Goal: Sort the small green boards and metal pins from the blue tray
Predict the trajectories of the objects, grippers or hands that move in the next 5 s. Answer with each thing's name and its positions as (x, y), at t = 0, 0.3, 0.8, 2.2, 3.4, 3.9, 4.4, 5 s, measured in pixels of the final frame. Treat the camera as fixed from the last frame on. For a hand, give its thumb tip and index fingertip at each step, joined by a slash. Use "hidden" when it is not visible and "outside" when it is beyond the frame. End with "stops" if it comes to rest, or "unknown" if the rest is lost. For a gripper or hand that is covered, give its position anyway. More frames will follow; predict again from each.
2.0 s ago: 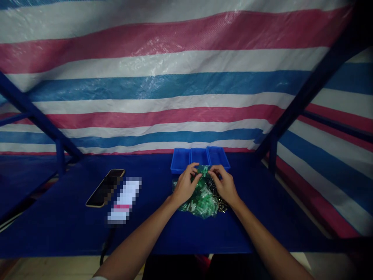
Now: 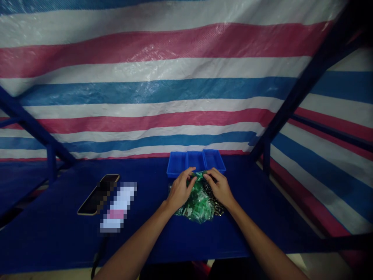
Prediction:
small green circuit board: (199, 175) (199, 175) (198, 170) (176, 162) (177, 167) stops
left hand: (195, 179)/(195, 169) (193, 178)/(199, 174) (192, 178)/(195, 169) (181, 169)/(177, 159) (189, 175)/(191, 175) (196, 185)/(196, 185) (190, 184)/(196, 180) (193, 178)/(198, 174)
right hand: (206, 174)/(204, 178) (206, 174)/(204, 176) (207, 175)/(203, 172) (208, 174)/(203, 173) (207, 175)/(203, 175) (199, 184)/(201, 183) stops

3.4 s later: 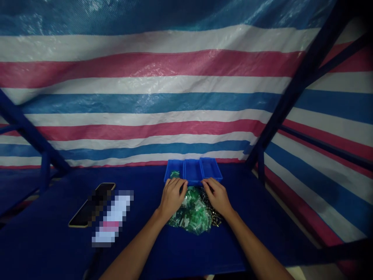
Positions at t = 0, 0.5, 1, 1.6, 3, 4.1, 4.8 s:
small green circuit board: hidden hidden hidden (194, 188) (195, 183) (196, 183) (177, 171)
left hand: (186, 183)/(189, 184) (193, 194)/(193, 194) (188, 193)/(193, 189) (190, 187)/(195, 182) (193, 187)/(192, 186) (192, 189)/(198, 182) (178, 173)/(178, 167)
right hand: (204, 183)/(201, 183) (197, 193)/(198, 192) (197, 192)/(197, 191) (197, 193)/(196, 190) (201, 185)/(199, 185) (202, 183)/(204, 180) (207, 179)/(203, 175)

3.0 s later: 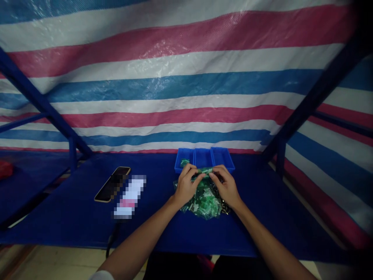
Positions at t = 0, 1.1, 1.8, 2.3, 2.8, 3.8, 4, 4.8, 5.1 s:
small green circuit board: (206, 171) (207, 171) (187, 158) (188, 161) (186, 161) hidden hidden hidden hidden
left hand: (203, 175)/(202, 174) (203, 177)/(208, 170) (188, 161)/(188, 155) (185, 162)/(189, 159) (185, 187)/(183, 178) (198, 170)/(197, 168) (196, 171)/(202, 168) (200, 172)/(202, 166) (199, 172)/(205, 166)
right hand: (212, 174)/(210, 173) (212, 171)/(215, 169) (218, 168)/(214, 164) (217, 169)/(214, 165) (211, 175)/(207, 174) (210, 174)/(210, 173) (212, 173)/(208, 172) (213, 172)/(214, 169) (214, 172)/(211, 168)

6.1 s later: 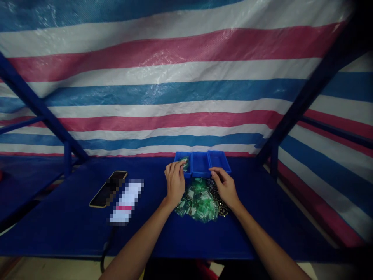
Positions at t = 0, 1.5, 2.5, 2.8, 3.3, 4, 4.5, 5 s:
small green circuit board: hidden hidden (205, 175) (203, 174) (205, 174) (185, 164) hidden hidden
left hand: (182, 167)/(187, 163) (191, 174)/(196, 172) (199, 179)/(202, 176) (199, 178)/(200, 177) (204, 184)/(204, 174) (184, 169)/(187, 166) (190, 172)/(190, 170) (192, 173)/(193, 169)
right hand: (213, 172)/(209, 171) (201, 187)/(198, 184) (214, 173)/(209, 179) (209, 176)/(208, 173) (210, 174)/(210, 174) (211, 173)/(206, 175) (199, 191)/(201, 184) (199, 189)/(205, 190)

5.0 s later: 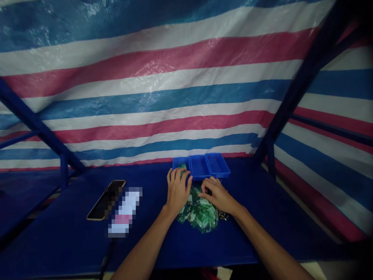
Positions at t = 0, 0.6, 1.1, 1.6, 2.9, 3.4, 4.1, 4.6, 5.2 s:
small green circuit board: hidden hidden (206, 181) (202, 177) (202, 178) (203, 178) (184, 169) hidden hidden
left hand: (190, 177)/(191, 173) (193, 181)/(197, 176) (199, 186)/(204, 179) (198, 181)/(199, 178) (196, 181)/(201, 175) (198, 182)/(198, 172) (182, 171)/(185, 167) (188, 176)/(188, 174) (189, 176)/(191, 172)
right hand: (199, 193)/(205, 194) (201, 188)/(202, 187) (207, 177)/(208, 178) (207, 178)/(207, 176) (209, 177)/(207, 175) (208, 177)/(208, 180) (209, 175)/(207, 175) (203, 184)/(202, 184) (198, 197)/(194, 189)

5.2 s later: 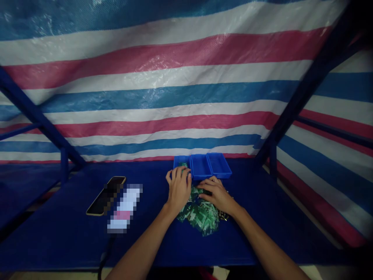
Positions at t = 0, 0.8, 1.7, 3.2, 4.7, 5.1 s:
left hand: (190, 175)/(192, 171) (201, 183)/(200, 171) (198, 180)/(196, 171) (198, 184)/(203, 179) (199, 180)/(205, 175) (205, 180)/(202, 185)
right hand: (199, 196)/(194, 188) (210, 176)/(207, 174) (208, 177)/(207, 182) (209, 175)/(208, 184) (210, 176)/(211, 177) (212, 175)/(210, 178)

